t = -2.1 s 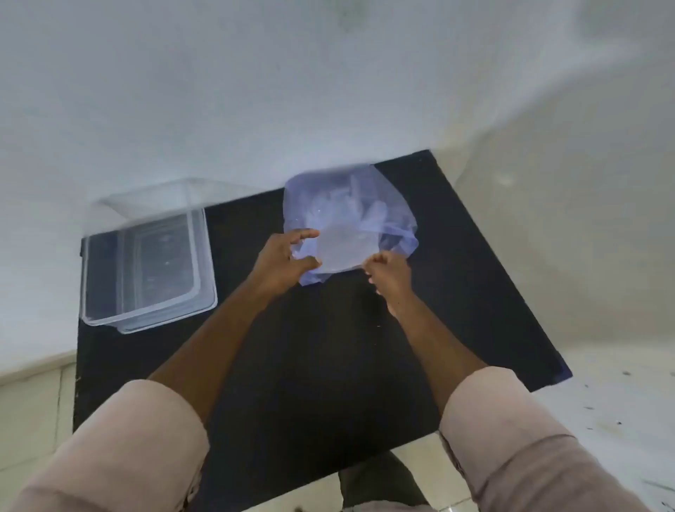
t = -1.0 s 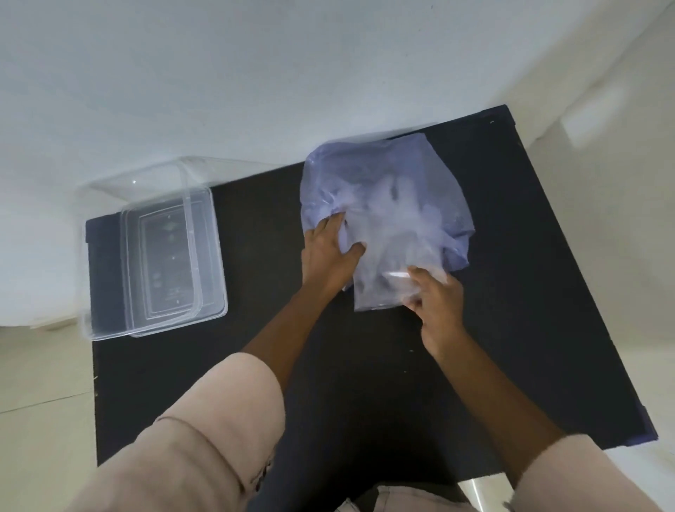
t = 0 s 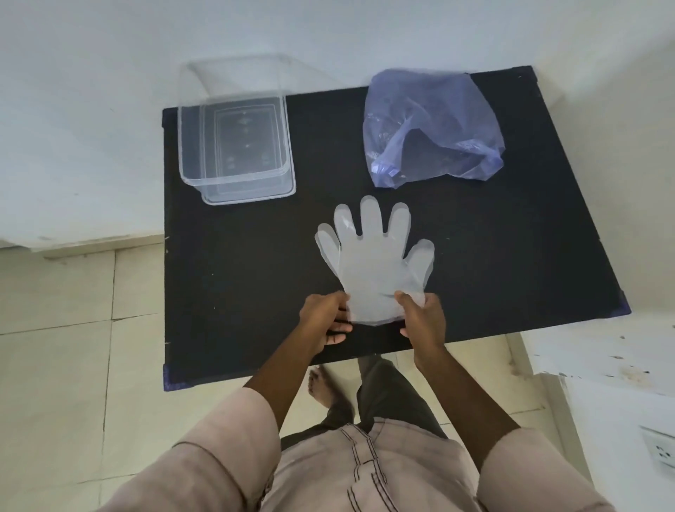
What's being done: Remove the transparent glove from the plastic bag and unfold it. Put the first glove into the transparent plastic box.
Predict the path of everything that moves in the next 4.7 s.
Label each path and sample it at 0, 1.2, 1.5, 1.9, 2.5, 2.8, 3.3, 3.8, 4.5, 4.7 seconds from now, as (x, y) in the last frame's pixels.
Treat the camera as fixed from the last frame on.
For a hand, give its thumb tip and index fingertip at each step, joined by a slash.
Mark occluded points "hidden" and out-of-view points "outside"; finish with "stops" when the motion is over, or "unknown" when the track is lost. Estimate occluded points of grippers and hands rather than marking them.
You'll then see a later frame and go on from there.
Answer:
transparent plastic glove: (372, 264) (374, 261) (374, 257) (386, 248) (405, 207) (420, 214) (436, 191) (414, 177) (402, 156) (365, 157)
left hand: (348, 296)/(352, 310) (380, 344)/(374, 303) (392, 350)/(374, 299) (392, 350)/(372, 300) (394, 328)/(376, 284) (401, 203)/(386, 146) (406, 144)/(407, 137) (384, 127)/(380, 126) (374, 58)/(379, 74) (316, 66)/(322, 84)
right hand: (397, 292)/(415, 294) (379, 284)/(384, 288) (385, 271)/(387, 276) (406, 229)/(407, 236) (423, 175)/(425, 180) (411, 171)/(411, 170) (461, 182)/(494, 124) (493, 119)/(486, 126) (468, 69)/(470, 76) (412, 70)/(416, 74)

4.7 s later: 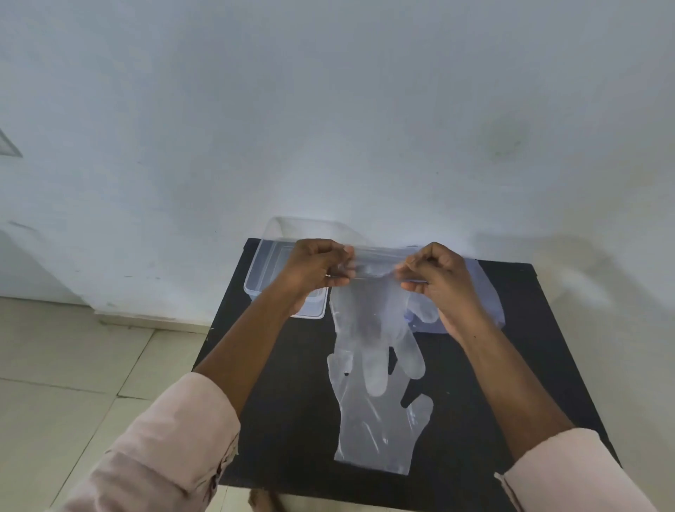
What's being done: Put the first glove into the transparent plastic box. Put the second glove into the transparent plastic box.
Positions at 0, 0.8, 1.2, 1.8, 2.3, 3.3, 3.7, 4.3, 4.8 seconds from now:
transparent plastic glove: (373, 306) (284, 237) (289, 182) (295, 226) (291, 262) (290, 274) stops
left hand: (352, 249)/(355, 257) (274, 201)/(281, 202) (271, 158)/(277, 153) (270, 249)/(272, 254) (276, 281)/(273, 286) (308, 251)/(314, 249) (338, 334)/(345, 331) (344, 425)/(348, 422) (361, 438)/(359, 429)
right hand: (410, 262)/(411, 265) (322, 211)/(320, 209) (320, 164)/(317, 161) (305, 251)/(307, 256) (302, 282)/(303, 283) (329, 256)/(326, 253) (358, 335)/(355, 336) (390, 458)/(404, 467) (399, 417)/(399, 426)

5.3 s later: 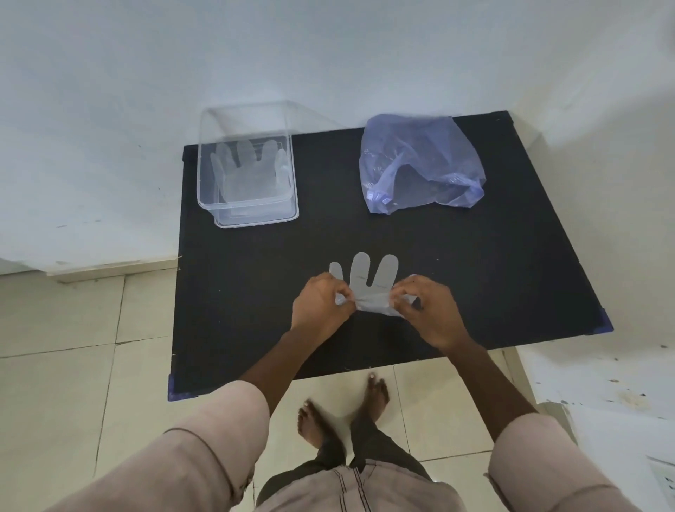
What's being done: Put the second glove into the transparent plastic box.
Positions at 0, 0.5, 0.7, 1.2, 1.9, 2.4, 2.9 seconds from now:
transparent plastic glove: (369, 296) (357, 283) (344, 282) (295, 233) (220, 41) (253, 162) (258, 187)
left hand: (351, 299)/(349, 296) (327, 260)/(329, 261) (313, 250)/(315, 242) (237, 171)/(244, 176) (159, 5)/outside (226, 176)/(228, 182) (232, 193)/(233, 204)
right hand: (394, 298)/(395, 288) (389, 254)/(379, 255) (369, 249)/(357, 250) (305, 168)/(296, 172) outside (272, 161)/(271, 166) (276, 185)/(272, 188)

